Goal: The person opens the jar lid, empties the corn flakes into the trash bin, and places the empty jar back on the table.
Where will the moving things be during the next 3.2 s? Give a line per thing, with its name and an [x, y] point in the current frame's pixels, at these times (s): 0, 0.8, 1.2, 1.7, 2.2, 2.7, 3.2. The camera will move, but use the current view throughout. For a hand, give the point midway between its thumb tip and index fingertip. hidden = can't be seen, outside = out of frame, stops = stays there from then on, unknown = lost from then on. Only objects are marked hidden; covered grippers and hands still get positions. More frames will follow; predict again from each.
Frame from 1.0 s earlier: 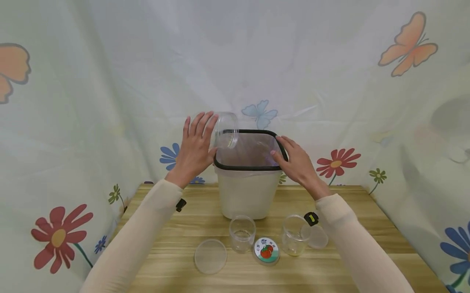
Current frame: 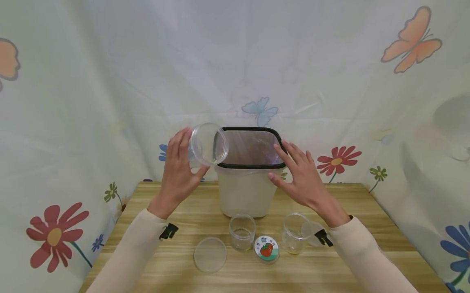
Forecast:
clear plastic jar: [207, 145] [196, 173] [199, 186] [198, 199] [202, 207] [203, 212] [202, 214]
left hand: [206, 148] [196, 176] [199, 188] [199, 198] [203, 206] [204, 210] [202, 212]
right hand: [274, 161] [271, 181] [270, 192] [268, 203] [267, 210] [267, 213] [266, 215]

